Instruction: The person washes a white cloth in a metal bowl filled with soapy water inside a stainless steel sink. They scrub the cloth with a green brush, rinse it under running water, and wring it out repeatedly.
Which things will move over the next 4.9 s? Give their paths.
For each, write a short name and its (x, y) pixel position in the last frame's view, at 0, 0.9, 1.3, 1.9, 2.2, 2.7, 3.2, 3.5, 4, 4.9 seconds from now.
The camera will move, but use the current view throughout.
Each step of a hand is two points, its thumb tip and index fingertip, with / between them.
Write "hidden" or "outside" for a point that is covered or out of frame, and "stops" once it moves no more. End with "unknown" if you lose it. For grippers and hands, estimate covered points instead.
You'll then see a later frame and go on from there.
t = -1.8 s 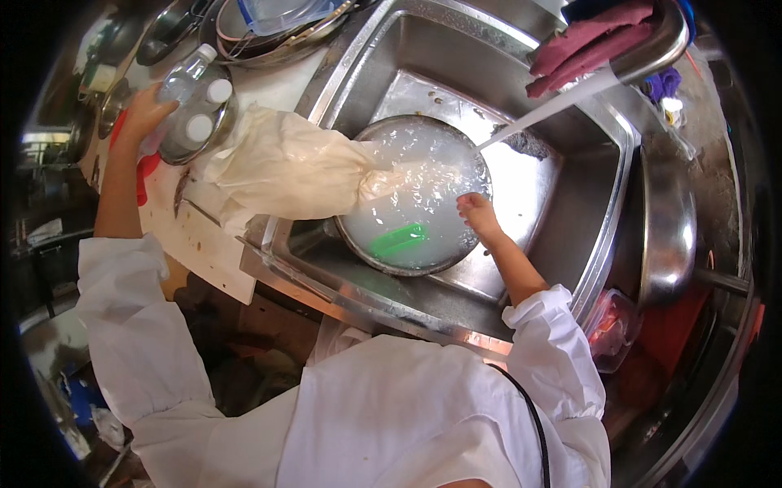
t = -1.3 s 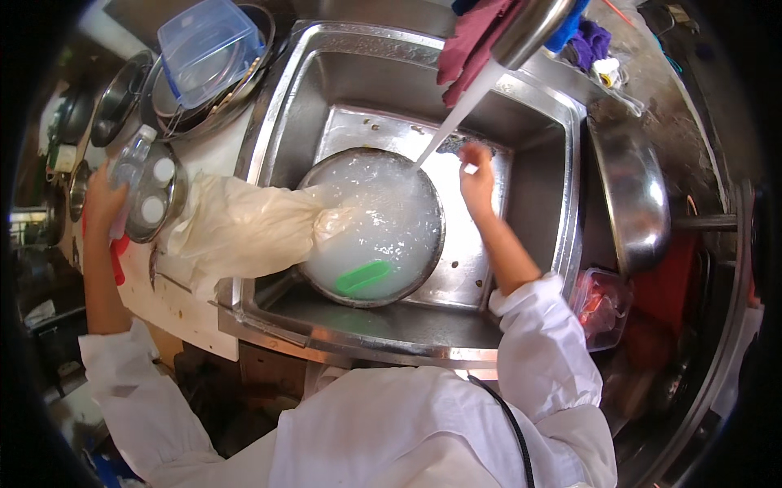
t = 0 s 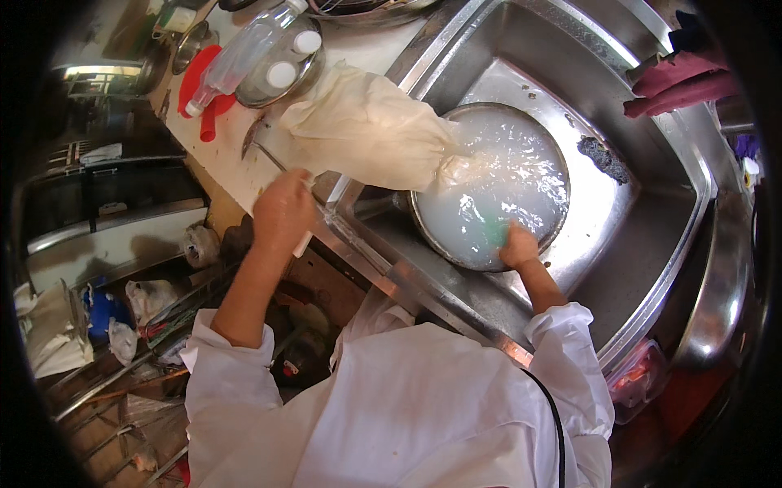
long-handled metal ladle: (291, 183) (260, 220) (485, 205) (557, 249) (540, 240) (528, 247) (541, 253) (541, 262) (550, 258) (522, 178)
left hand: (300, 190)/(305, 178) (166, 185)/(182, 186) (480, 152)/(496, 179) (557, 278)/(564, 274) (538, 262)/(558, 253) (511, 192)/(511, 200) (526, 164)/(518, 169) (505, 155)/(499, 161) (518, 165)/(515, 173) (548, 191)/(545, 182)
right hand: (501, 248)/(509, 229) (515, 242)/(515, 219) (558, 213)/(563, 197) (611, 328)/(595, 302) (566, 307)/(564, 292) (555, 308)/(568, 283) (567, 344)/(585, 307) (582, 348)/(599, 311) (587, 356)/(603, 318) (635, 206)/(635, 195)

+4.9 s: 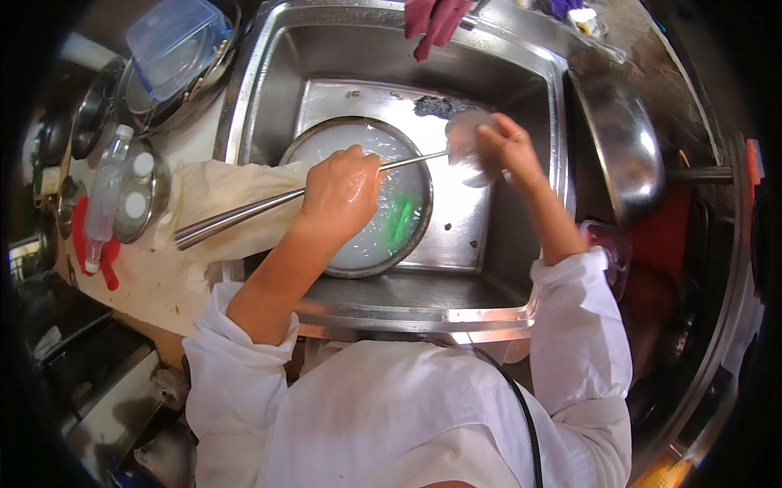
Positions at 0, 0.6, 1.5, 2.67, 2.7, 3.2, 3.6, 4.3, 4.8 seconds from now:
long-handled metal ladle: (354, 176) (288, 223) (275, 233) (271, 232) (271, 232) (275, 223) (263, 216) (271, 200) (275, 203)
left hand: (380, 172)/(375, 166) (289, 222)/(289, 230) (281, 232)/(279, 228) (276, 231)/(275, 236) (276, 232)/(274, 236) (282, 226)/(281, 213) (280, 213)/(293, 196) (290, 196)/(297, 186) (298, 196)/(300, 188)
right hand: (481, 129)/(477, 120) (396, 160)/(391, 163) (378, 146)/(356, 150) (382, 155)/(371, 157) (385, 156)/(369, 158) (371, 149)/(350, 154) (346, 195)/(345, 177) (347, 221)/(350, 186) (347, 223)/(353, 187)

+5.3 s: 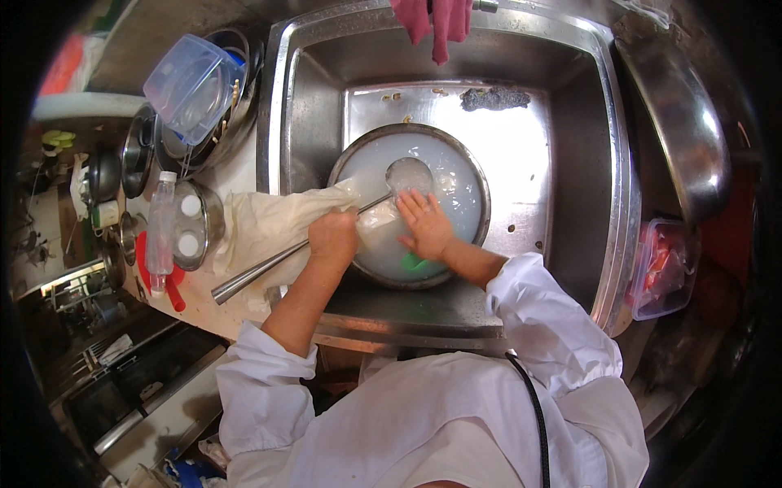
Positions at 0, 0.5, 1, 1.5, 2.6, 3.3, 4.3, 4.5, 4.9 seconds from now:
long-handled metal ladle: (329, 228) (336, 233) (332, 233) (333, 226) (327, 239) (325, 236) (320, 230) (318, 223) (315, 217)
left hand: (351, 220)/(353, 213) (364, 228)/(363, 222) (359, 225)/(360, 217) (353, 219)/(352, 209) (348, 235)/(350, 227) (352, 226)/(352, 217) (339, 218)/(338, 208) (332, 212)/(333, 201) (328, 210)/(333, 196)
right hand: (403, 237)/(402, 200) (406, 217)/(404, 190) (409, 209)/(410, 177) (400, 227)/(405, 192) (405, 212)/(403, 180) (404, 226)/(407, 185) (393, 225)/(391, 184) (391, 232)/(390, 191) (403, 200)/(403, 157)

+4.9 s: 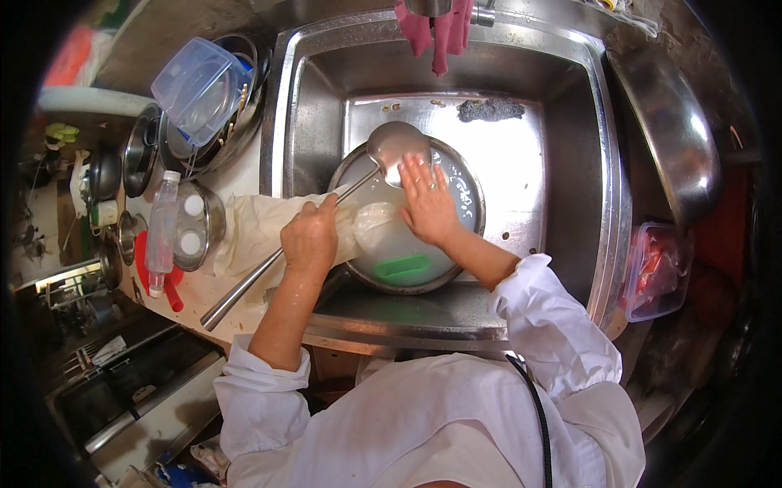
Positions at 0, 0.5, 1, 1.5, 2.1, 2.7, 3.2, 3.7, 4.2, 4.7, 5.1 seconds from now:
long-handled metal ladle: (316, 220) (336, 215) (306, 212) (422, 176) (476, 208) (680, 320) (740, 352) hidden hidden hidden hidden
white cloth: (279, 227) (279, 227) (302, 233) (288, 229) (288, 229) (289, 219) (314, 212) (309, 228) (307, 232) (291, 240) (285, 240)
green scrub brush: (402, 267) (402, 267) (402, 267) (402, 267) (402, 267) (402, 267) (402, 267) (402, 267) (402, 267) (415, 270) (432, 255)
left hand: (329, 213)/(334, 199) (354, 210)/(355, 208) (317, 212)/(327, 191) (450, 188)/(474, 172) (397, 196)/(394, 190) (396, 187)/(388, 164) (392, 214)/(387, 186) (387, 211)/(386, 205) (388, 179)/(385, 167) (413, 252)/(406, 231) (383, 252)/(381, 237)
right hand: (401, 206)/(402, 164) (425, 226)/(429, 216) (412, 212)/(412, 212) (528, 161)/(507, 153) (513, 202)/(500, 210) (705, 373)/(684, 364) unknown

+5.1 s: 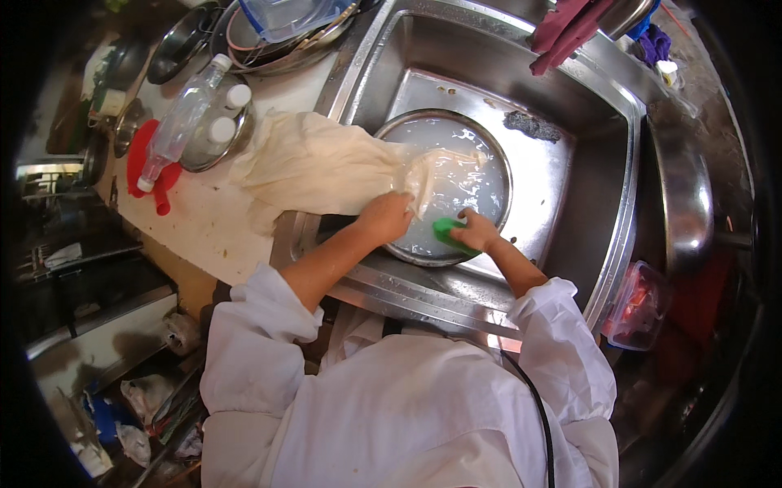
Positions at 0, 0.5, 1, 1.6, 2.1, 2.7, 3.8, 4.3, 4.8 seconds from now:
white cloth: (328, 165) (340, 166) (343, 168) (346, 172) (374, 178) (358, 174) (333, 194) (319, 195) (299, 195)
green scrub brush: (452, 233) (496, 203) (475, 203) (446, 181) (498, 183) (439, 178) (430, 169) (411, 177) (375, 182)
left hand: (409, 215)/(409, 200) (437, 179)/(431, 180) (375, 185)/(381, 172) (335, 167)/(321, 138) (276, 156)/(267, 153) (315, 166)/(286, 151) (275, 156)/(276, 152) (257, 160)/(262, 151) (232, 153)/(244, 140)
right hand: (449, 233)/(457, 222) (492, 203)/(482, 203) (471, 201)/(480, 205) (436, 183)/(451, 181) (490, 188)/(500, 183) (437, 186)/(449, 183) (419, 171)/(414, 146) (414, 184)/(414, 150) (393, 189)/(392, 148)

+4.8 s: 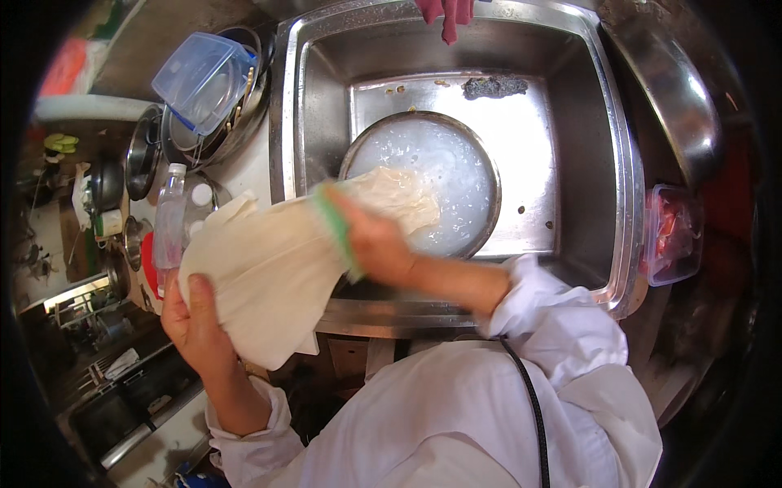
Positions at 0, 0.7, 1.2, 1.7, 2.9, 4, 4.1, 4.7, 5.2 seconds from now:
white cloth: (287, 259) (300, 271) (288, 274) (342, 239) (329, 226) (353, 201) (332, 211) (322, 219) (336, 211)
green scrub brush: (337, 229) (434, 193) (397, 161) (455, 167) (343, 217) (316, 248) (382, 206) (379, 212) (315, 259)
left hand: (193, 276)/(201, 258) (185, 313)/(188, 296) (173, 312)/(177, 302) (265, 304)/(263, 291) (265, 233)/(270, 235) (267, 213)/(271, 210) (248, 218)/(253, 214) (235, 225)/(240, 220) (237, 225)/(242, 220)
right hand: (363, 223)/(342, 189) (442, 199)/(429, 176) (393, 159)/(391, 161) (466, 168)/(459, 140) (368, 227)/(339, 198) (363, 233)/(342, 194) (387, 214)/(364, 189) (394, 222)/(372, 190) (360, 245)/(333, 215)

